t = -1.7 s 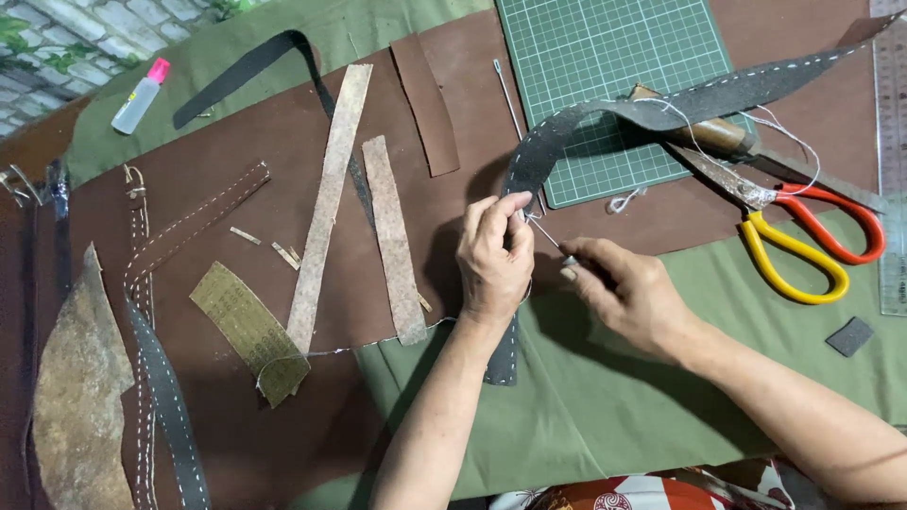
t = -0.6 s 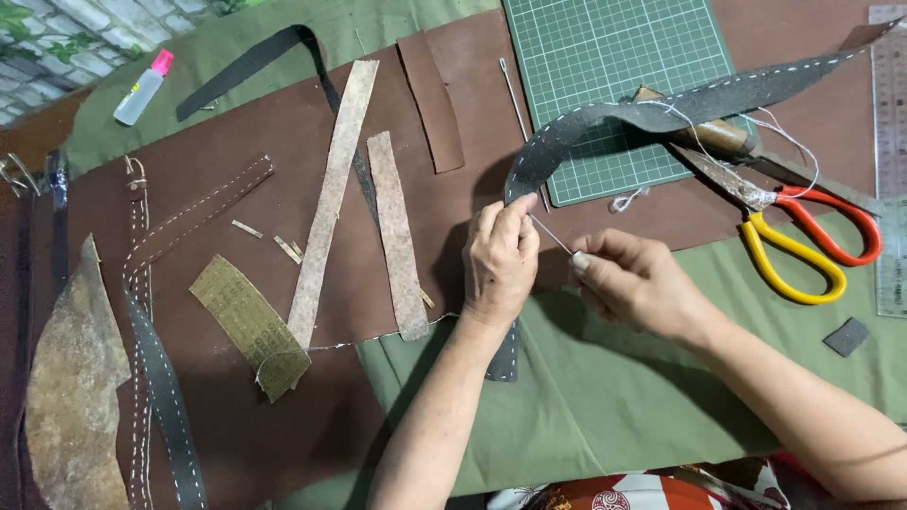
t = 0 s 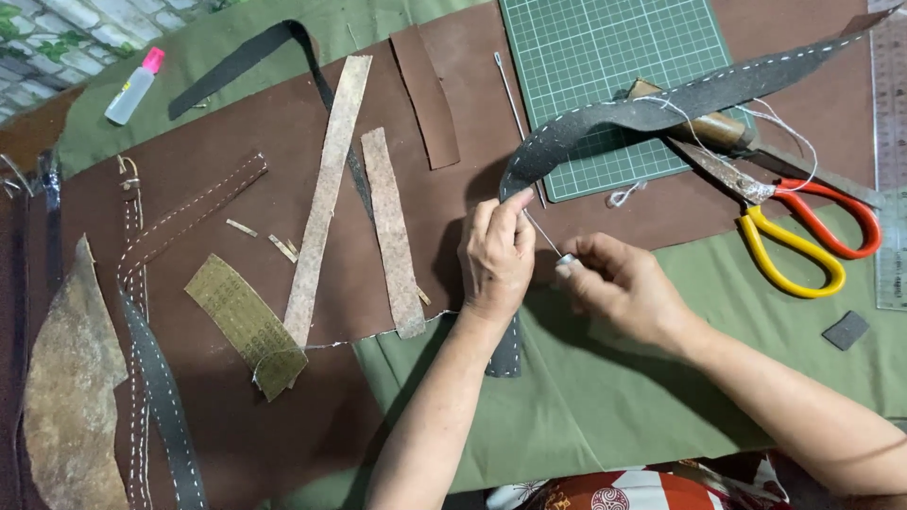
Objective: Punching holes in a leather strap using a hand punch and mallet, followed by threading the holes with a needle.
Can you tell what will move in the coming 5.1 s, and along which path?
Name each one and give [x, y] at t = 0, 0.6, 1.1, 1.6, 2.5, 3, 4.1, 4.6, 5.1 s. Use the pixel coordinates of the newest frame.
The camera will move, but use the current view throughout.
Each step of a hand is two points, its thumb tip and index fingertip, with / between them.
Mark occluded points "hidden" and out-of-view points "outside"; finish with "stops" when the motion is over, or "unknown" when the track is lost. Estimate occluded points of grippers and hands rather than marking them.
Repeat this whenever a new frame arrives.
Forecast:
dark leather strap with white stitching: [561, 127] [553, 125] [580, 154] [584, 153] [594, 153] [588, 150] [564, 143] stops
wooden-handled awl: [565, 262] [572, 255] [644, 242] [634, 247] [632, 242] [670, 216] [631, 261] [658, 232] [658, 232]
white sewing thread: [361, 337] [361, 337] [361, 337] [361, 337] [361, 337] [374, 339] [580, 248] [586, 235] [584, 249]
left hand: [515, 213]/[532, 193] [513, 210]/[522, 185] [541, 228]/[543, 195] [558, 244]/[563, 205] [565, 244]/[564, 199] [556, 239]/[552, 196] stops
right hand: [565, 272]/[560, 256] [572, 270]/[572, 250] [599, 248]/[609, 232] [584, 250]/[589, 229] [583, 261]/[587, 240] [618, 220]/[620, 212] [576, 264]/[600, 226] [602, 238]/[607, 236] [604, 250]/[617, 249]

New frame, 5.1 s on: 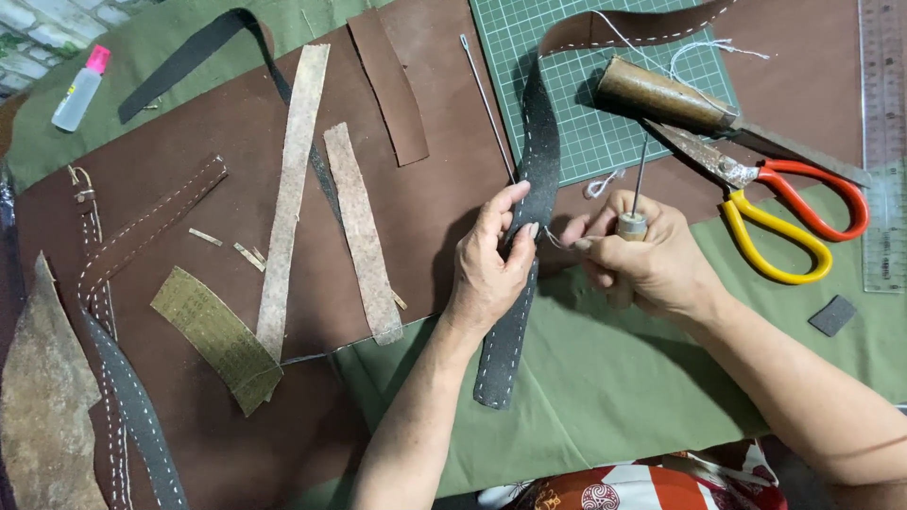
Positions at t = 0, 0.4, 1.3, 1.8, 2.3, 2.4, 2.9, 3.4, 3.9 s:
dark leather strap with white stitching: [540, 130] [533, 131] [517, 127] [505, 125] [520, 127] [497, 133] [566, 143] [621, 165] [603, 173]
wooden-handled awl: [632, 224] [644, 222] [789, 177] [763, 176] [745, 176] [663, 214] [620, 239] [631, 230] [615, 242]
white sewing thread: [558, 242] [567, 233] [611, 230] [703, 147] [684, 180] stops
left hand: [528, 230]/[523, 187] [517, 222]/[515, 176] [502, 219]/[495, 173] [486, 214]/[473, 168] [495, 217]/[486, 188] [497, 217]/[490, 195] [530, 240]/[548, 223] [525, 231]/[539, 218] [541, 267]/[534, 240]
right hand: [577, 245]/[591, 243] [607, 239]/[601, 224] [755, 204]/[713, 162] [853, 69]/[850, 115] [688, 150]/[707, 124] [608, 207]/[621, 161] [576, 234]/[573, 228] [580, 242]/[597, 232] [562, 258]/[579, 245]

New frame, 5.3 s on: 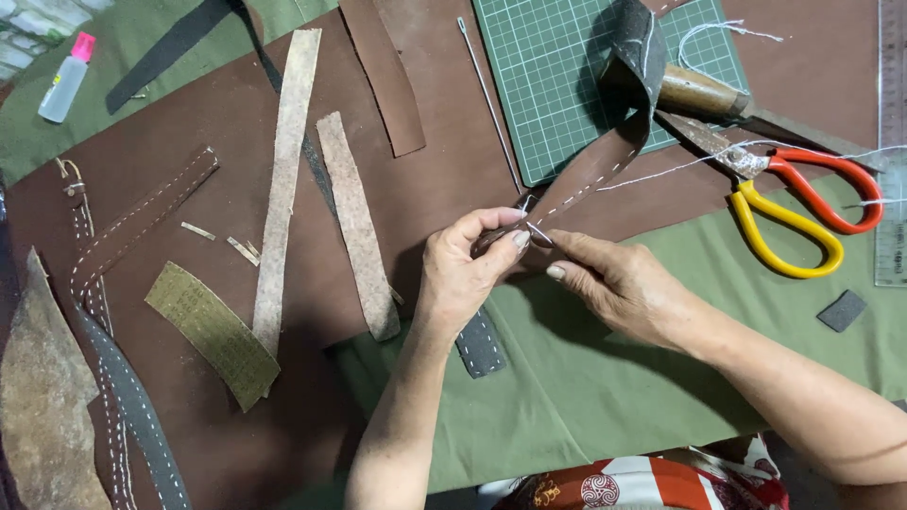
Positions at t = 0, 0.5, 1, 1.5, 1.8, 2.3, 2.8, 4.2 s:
dark leather strap with white stitching: [612, 149] [616, 153] [686, 176] [708, 203] [723, 226] [719, 240] [719, 229] [713, 231]
wooden-handled awl: [553, 245] [556, 247] [572, 270] [617, 301] [620, 311] [614, 316] [608, 309] [613, 306]
white sewing thread: [687, 164] [687, 164] [617, 203] [656, 193] [672, 194] [680, 192] [663, 196] [660, 196]
left hand: [524, 241]/[522, 217] [522, 239]/[524, 221] [554, 255]/[561, 246] [594, 285]/[606, 289] [603, 297]/[613, 300] [605, 303]/[612, 304] [582, 286]/[576, 282] [599, 287]/[585, 285]
right hand: [540, 266]/[525, 228] [547, 264]/[532, 235] [564, 276]/[543, 256] [654, 244]/[640, 290] [626, 251]/[611, 271] [631, 259]/[615, 281] [650, 238]/[618, 277] [641, 241]/[619, 276]

